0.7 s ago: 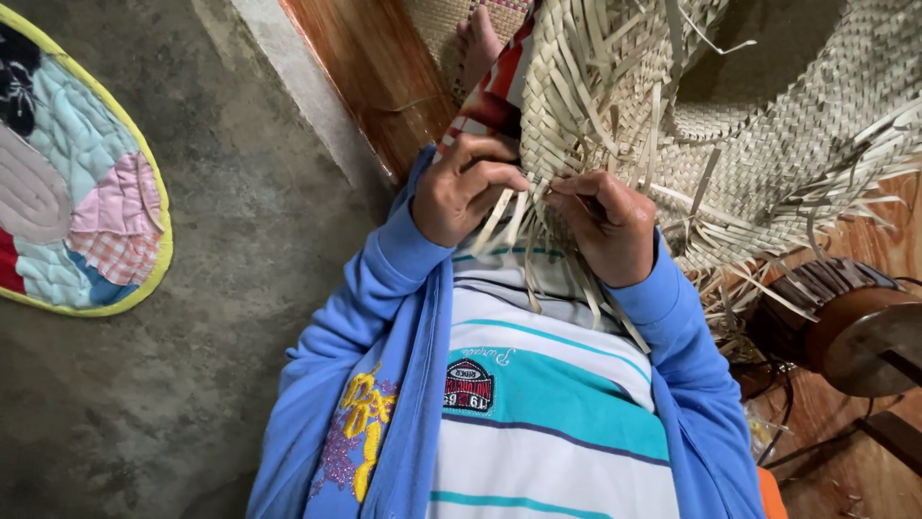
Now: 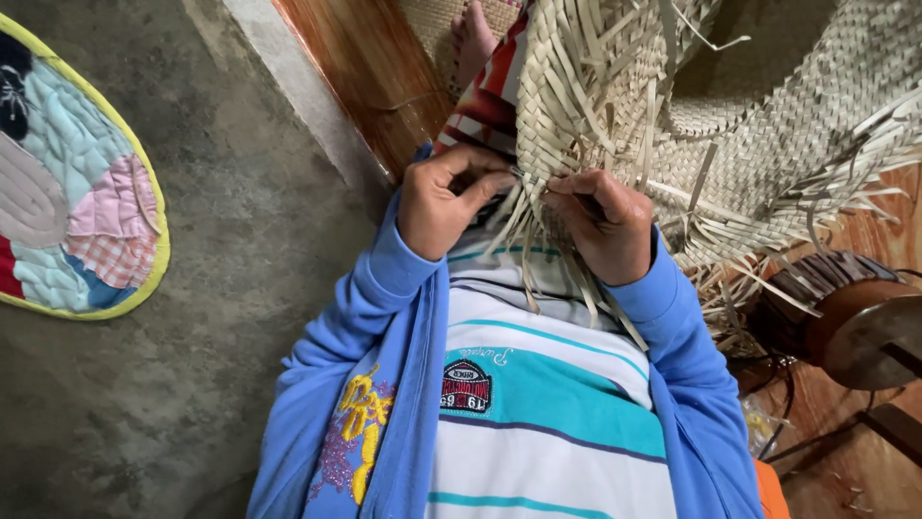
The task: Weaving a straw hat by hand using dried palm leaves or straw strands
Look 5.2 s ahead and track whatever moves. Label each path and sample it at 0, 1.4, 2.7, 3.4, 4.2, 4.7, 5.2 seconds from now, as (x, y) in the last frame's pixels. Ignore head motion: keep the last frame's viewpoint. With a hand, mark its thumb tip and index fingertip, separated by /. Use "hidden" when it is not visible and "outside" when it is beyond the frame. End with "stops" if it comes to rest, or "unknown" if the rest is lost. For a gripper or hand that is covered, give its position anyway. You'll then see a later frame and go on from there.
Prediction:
left hand: (512, 179)/(506, 173) (515, 173)/(502, 173) (505, 150)/(498, 161) (512, 168)/(499, 155) (505, 179)/(510, 164) (510, 186)/(518, 171) (498, 186)/(511, 185)
right hand: (544, 194)/(558, 192) (563, 193)/(548, 178) (616, 221)/(578, 202) (571, 203)/(548, 196) (577, 206)/(537, 188) (568, 199)/(541, 192) (550, 188)/(548, 188)

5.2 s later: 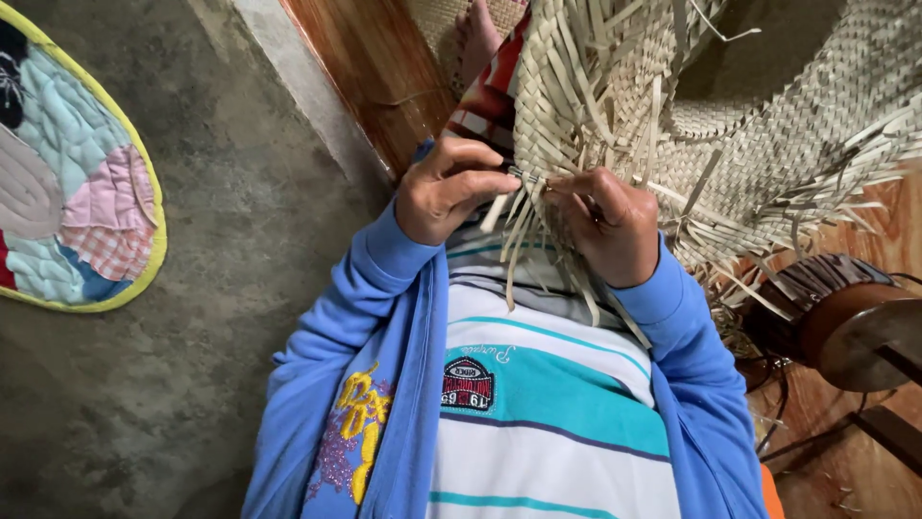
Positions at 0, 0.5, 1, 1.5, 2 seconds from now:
left hand: (506, 183)/(519, 182) (515, 187)/(508, 174) (519, 183)/(511, 173) (520, 178)/(515, 173) (527, 181)/(524, 170)

